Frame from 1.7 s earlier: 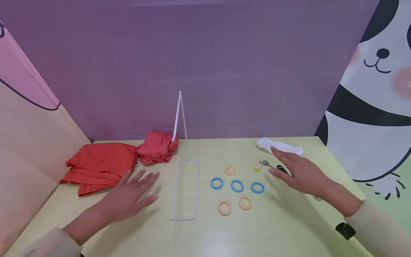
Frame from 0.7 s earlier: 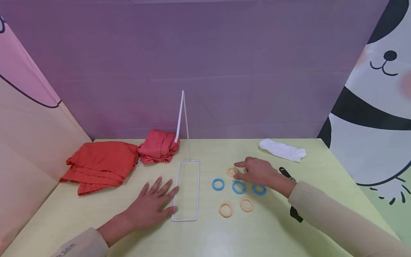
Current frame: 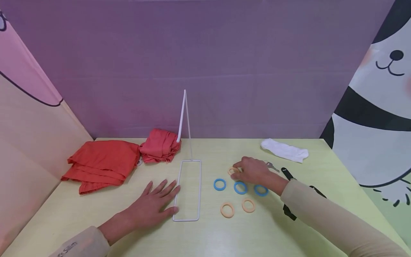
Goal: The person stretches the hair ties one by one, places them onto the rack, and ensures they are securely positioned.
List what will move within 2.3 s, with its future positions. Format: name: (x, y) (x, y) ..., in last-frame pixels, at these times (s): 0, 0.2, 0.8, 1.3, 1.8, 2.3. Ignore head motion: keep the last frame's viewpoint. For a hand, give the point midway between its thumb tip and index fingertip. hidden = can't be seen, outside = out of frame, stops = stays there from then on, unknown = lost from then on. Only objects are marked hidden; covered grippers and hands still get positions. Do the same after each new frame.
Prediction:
orange hair tie: (234, 171) (235, 171) (228, 157) (185, 157) (181, 127) (184, 105)
right hand: (226, 171) (226, 171) (220, 158) (181, 155) (178, 127) (182, 106)

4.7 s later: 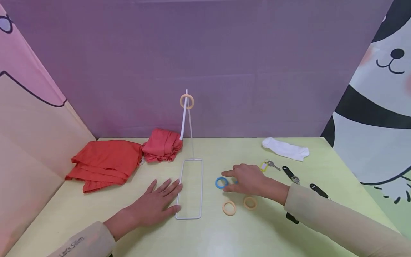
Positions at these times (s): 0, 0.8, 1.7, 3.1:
blue hair tie: (222, 183) (220, 182) (202, 158) (188, 106)
right hand: (217, 182) (214, 183) (196, 158) (185, 107)

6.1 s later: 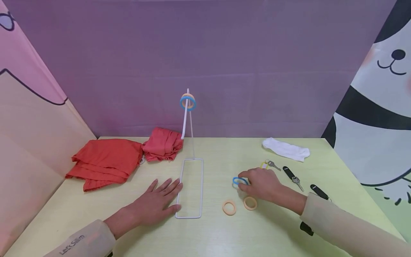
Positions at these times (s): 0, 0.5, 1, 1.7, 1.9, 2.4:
blue hair tie: (240, 182) (225, 157) (190, 148) (186, 122) (187, 114) (188, 105)
right hand: (233, 179) (219, 158) (185, 148) (184, 121) (184, 114) (187, 106)

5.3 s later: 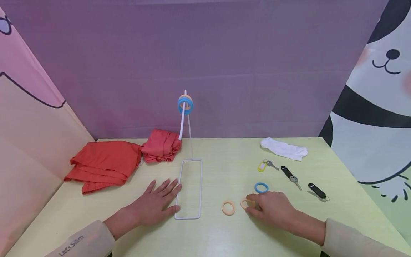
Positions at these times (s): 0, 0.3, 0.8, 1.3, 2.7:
orange hair tie: (248, 204) (248, 203) (243, 186) (199, 155) (185, 109)
right hand: (240, 203) (241, 203) (235, 185) (195, 155) (185, 112)

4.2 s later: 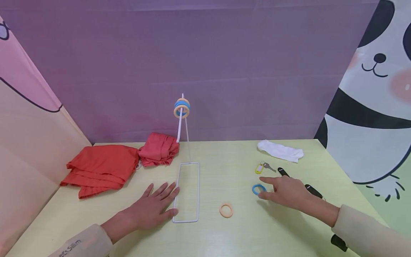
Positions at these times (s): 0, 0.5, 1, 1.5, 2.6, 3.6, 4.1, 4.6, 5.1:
blue hair tie: (259, 189) (259, 189) (258, 189) (255, 179) (179, 131) (179, 116) stops
right hand: (252, 185) (250, 189) (250, 188) (247, 178) (178, 132) (182, 119) (210, 177) (220, 210) (218, 208)

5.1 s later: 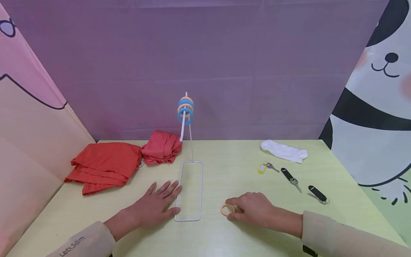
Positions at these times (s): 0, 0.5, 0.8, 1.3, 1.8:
orange hair tie: (227, 209) (226, 198) (215, 170) (181, 144) (185, 124)
right hand: (221, 208) (219, 197) (208, 171) (177, 145) (182, 125)

